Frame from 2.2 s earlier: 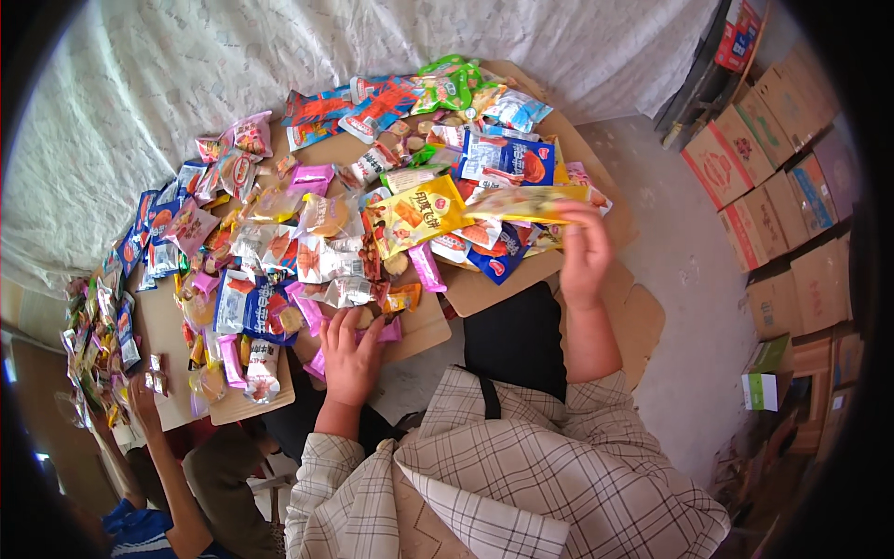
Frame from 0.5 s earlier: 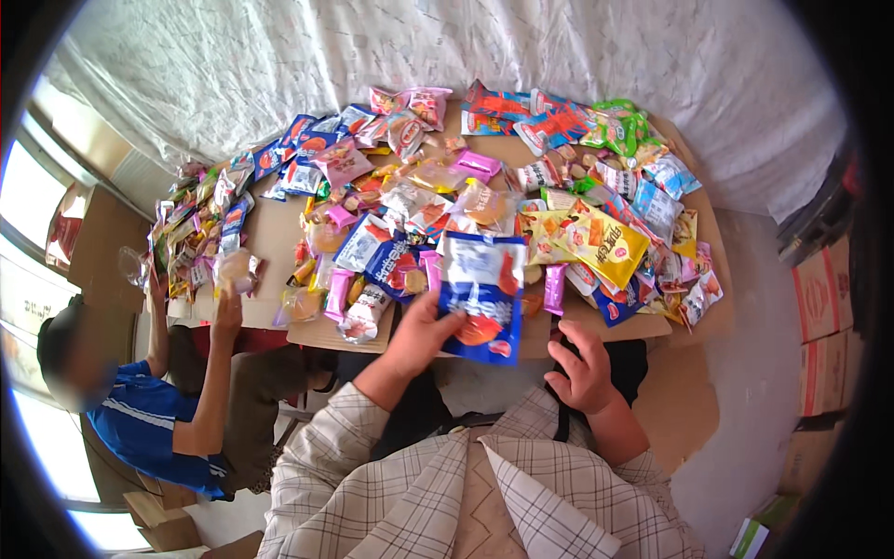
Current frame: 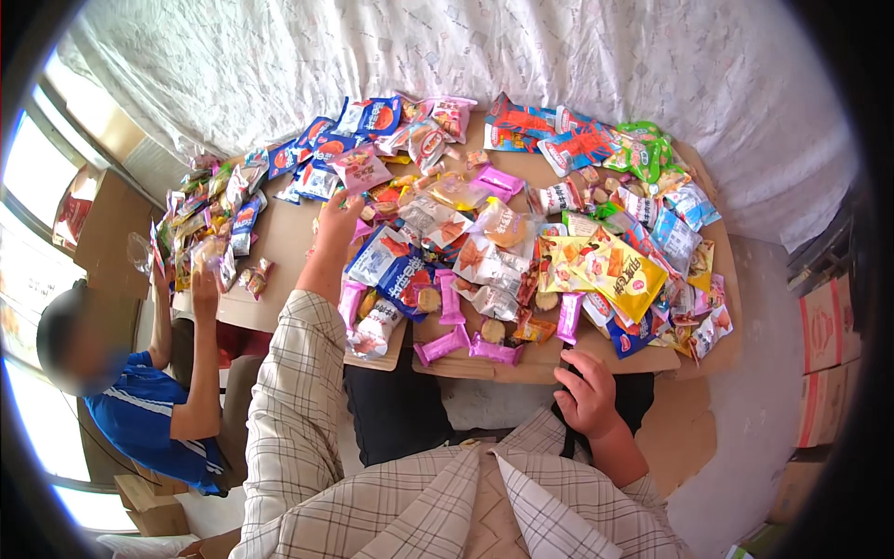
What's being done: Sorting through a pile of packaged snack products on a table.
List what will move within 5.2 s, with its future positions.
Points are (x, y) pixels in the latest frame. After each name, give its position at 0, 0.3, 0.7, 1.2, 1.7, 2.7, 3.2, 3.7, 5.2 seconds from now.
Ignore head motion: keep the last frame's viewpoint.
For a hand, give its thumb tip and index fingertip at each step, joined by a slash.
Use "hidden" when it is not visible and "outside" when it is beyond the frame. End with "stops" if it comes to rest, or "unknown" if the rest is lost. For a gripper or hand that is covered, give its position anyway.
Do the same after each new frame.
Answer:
pink snack bag: (360, 168) (361, 170) (364, 145) (452, 115) (458, 139) stops
light blue and white snack bag: (691, 205) (691, 205) (691, 205) (691, 205) (691, 205) (691, 205) (691, 205) (691, 205) (703, 241)
left hand: (359, 196)/(348, 189) (364, 192)/(360, 192) (348, 172)/(348, 171) (433, 145)/(440, 135) (480, 177)/(485, 157) (448, 194)/(453, 187) (471, 233)/(476, 199) (395, 398)/(394, 368) (504, 378)/(526, 363)
right hand: (551, 392)/(557, 371) (552, 390)/(558, 370) (551, 393)/(558, 374) (551, 401)/(556, 384) (549, 401)/(554, 386) (545, 399)/(551, 384) (543, 388)/(549, 376) (602, 360)/(613, 348) (710, 273)/(703, 273)

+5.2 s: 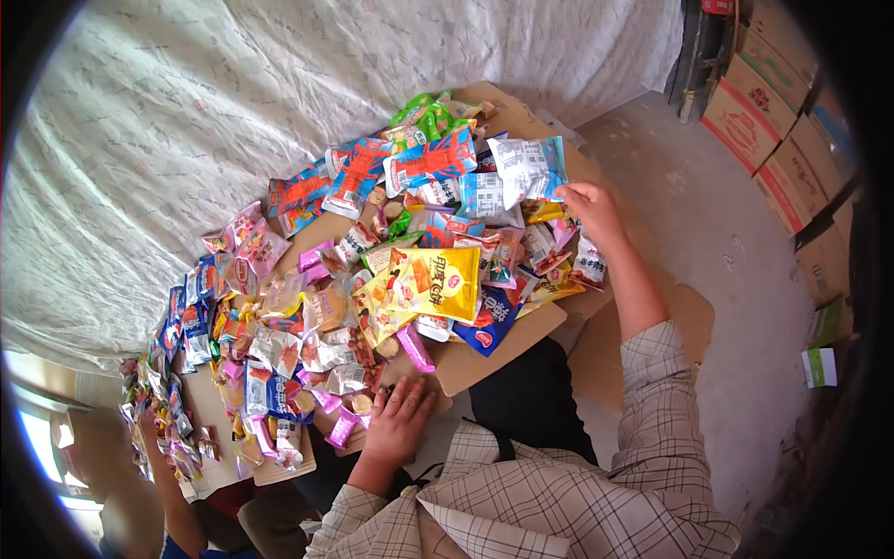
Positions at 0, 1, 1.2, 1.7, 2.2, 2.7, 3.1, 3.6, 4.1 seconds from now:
light blue and white snack bag: (528, 169) (544, 132) (564, 107) (382, 310) (380, 347) (362, 419) (336, 465) hidden hidden
light blue and white snack bag: (487, 197) (516, 182) (521, 153) (369, 390) (369, 400) (331, 390) (344, 435) hidden hidden
left hand: (422, 418)/(431, 394) (419, 416)/(427, 389) (419, 415)/(427, 389) (373, 420)/(386, 383) (376, 404)/(362, 374) (356, 444)/(365, 394) (327, 479)/(343, 442) (167, 371)/(180, 356) (403, 478)/(407, 462)
right hand: (558, 191)/(554, 195) (556, 181)/(550, 164) (568, 162)/(565, 142) (433, 369)/(416, 359) (430, 387)/(416, 382) (420, 428)/(422, 423) (422, 457)/(404, 424) (423, 442)/(410, 417) (420, 455)/(409, 442)

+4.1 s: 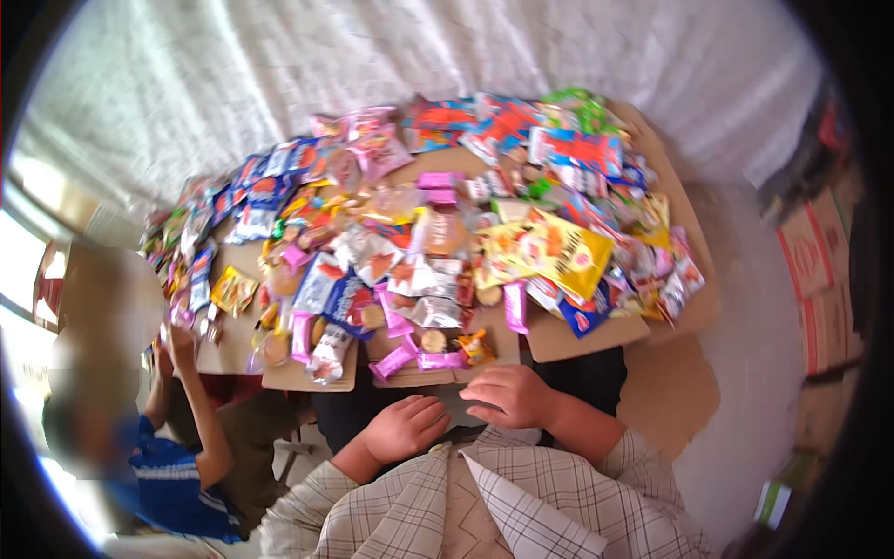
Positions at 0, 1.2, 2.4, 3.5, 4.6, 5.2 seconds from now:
blue and red lobster packet: (576, 151) (579, 150) (503, 113) stops
green and yellow snack bag: hidden hidden (610, 145) (610, 145) (628, 167) (650, 102)
left hand: (435, 431)/(448, 415) (449, 411)/(457, 384) (456, 413)/(450, 393) (444, 410)/(443, 388) (435, 413)/(439, 392) (433, 417)/(436, 396)
right hand: (471, 411)/(467, 395) (602, 204)/(609, 183) (550, 140)/(543, 110) (629, 143)/(636, 119) (643, 180)/(645, 187) (667, 123)/(672, 120)

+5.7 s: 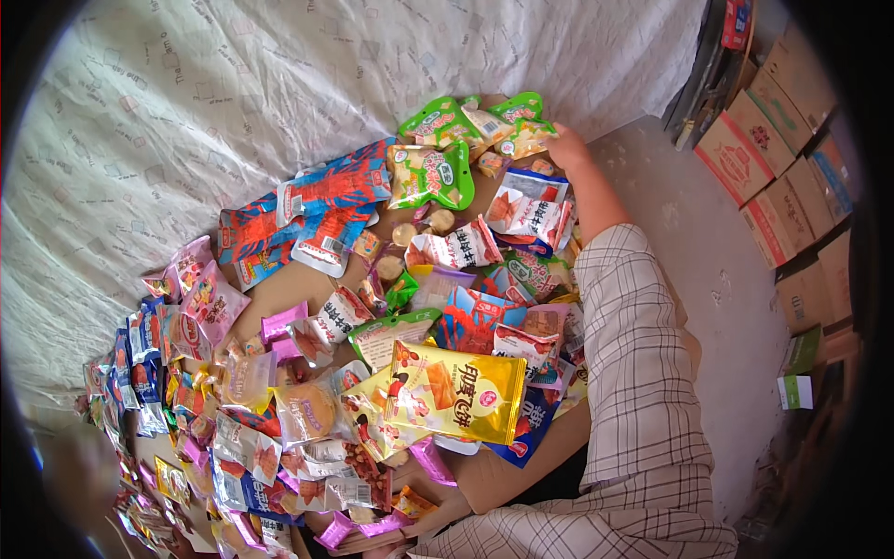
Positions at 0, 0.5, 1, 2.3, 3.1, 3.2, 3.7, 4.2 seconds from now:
dark blue snack packet: (532, 207) (532, 207) (532, 207) (552, 213) (149, 336) (142, 351) stops
left hand: (410, 526)/(401, 509) (410, 523)/(401, 507) (408, 518)/(397, 503) (419, 519)/(405, 506) (428, 515)/(423, 497) (427, 514)/(422, 496) (427, 523)/(418, 503) (413, 521)/(402, 508)
right hand: (545, 132)/(551, 118) (488, 188)/(488, 171) (523, 217)/(519, 207) (593, 213)/(583, 206) (139, 397)/(137, 364) (151, 435)/(147, 400) (474, 408)/(452, 388) (504, 366)/(499, 327)

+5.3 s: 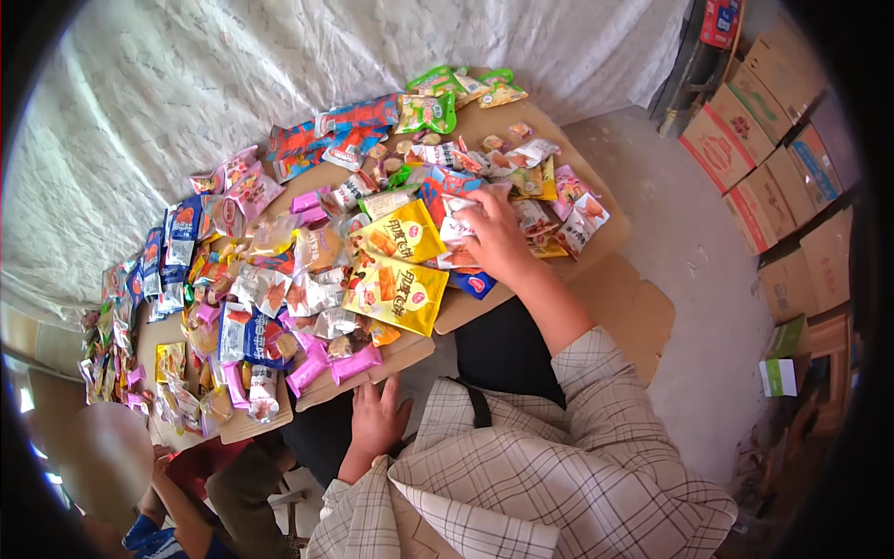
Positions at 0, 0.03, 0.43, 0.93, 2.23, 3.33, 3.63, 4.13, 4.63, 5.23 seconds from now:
white and red snack packet: (458, 224) (458, 227) (529, 224) (520, 237) stops
green and yellow snack bag: hidden hidden (527, 180) (527, 180) (533, 185) (379, 359) (375, 376) (386, 348) (467, 116) (477, 117)
yellow cracker packet: (535, 179) (535, 179) (535, 179) (535, 179) (549, 176) (413, 317) (405, 338) (357, 309) (369, 389) (341, 408)
left hand: (409, 404)/(394, 370) (408, 404)/(394, 370) (406, 408)/(397, 370) (406, 413)/(400, 373) (412, 417)/(415, 392) (343, 372)/(368, 339) (340, 379)/(365, 345) (357, 364)/(363, 342) (356, 406)/(362, 389) (321, 441)/(333, 417)
right hand: (467, 238)/(459, 213) (469, 238)/(460, 217) (538, 226)/(543, 210) (565, 226)/(564, 218) (570, 168)/(566, 162) (439, 336)/(431, 295) (432, 348)/(412, 315) (418, 350)/(417, 334) (485, 127)/(488, 120) (483, 122)/(493, 109)

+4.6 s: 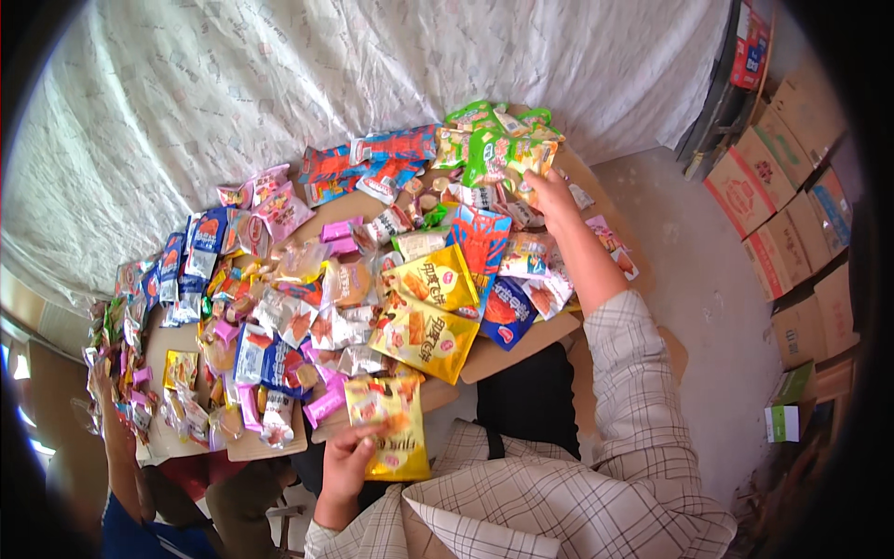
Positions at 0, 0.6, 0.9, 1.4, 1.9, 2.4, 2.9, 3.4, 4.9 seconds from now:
yellow cracker packet: (387, 426) (356, 440) (357, 443) (359, 438) (363, 436) stops
green and yellow snack bag: (422, 243) (422, 243) (422, 243) (422, 243) (422, 243) (422, 243) (422, 243) (427, 246) (503, 138)
left hand: (373, 442)/(380, 425) (333, 471)/(347, 449) (330, 477)/(347, 455) (331, 474)/(352, 452) (333, 471)/(354, 448) (331, 471)/(358, 447) (332, 467)/(360, 437) (337, 457)/(364, 426) (330, 463)/(360, 437)
right hand: (524, 171)/(526, 163) (519, 162)/(529, 149) (465, 167)/(462, 159) (436, 209)/(442, 191) (460, 210)/(464, 204) (407, 211)/(406, 199) (431, 234)/(443, 226) (440, 256)/(446, 236) (505, 170)/(498, 165)

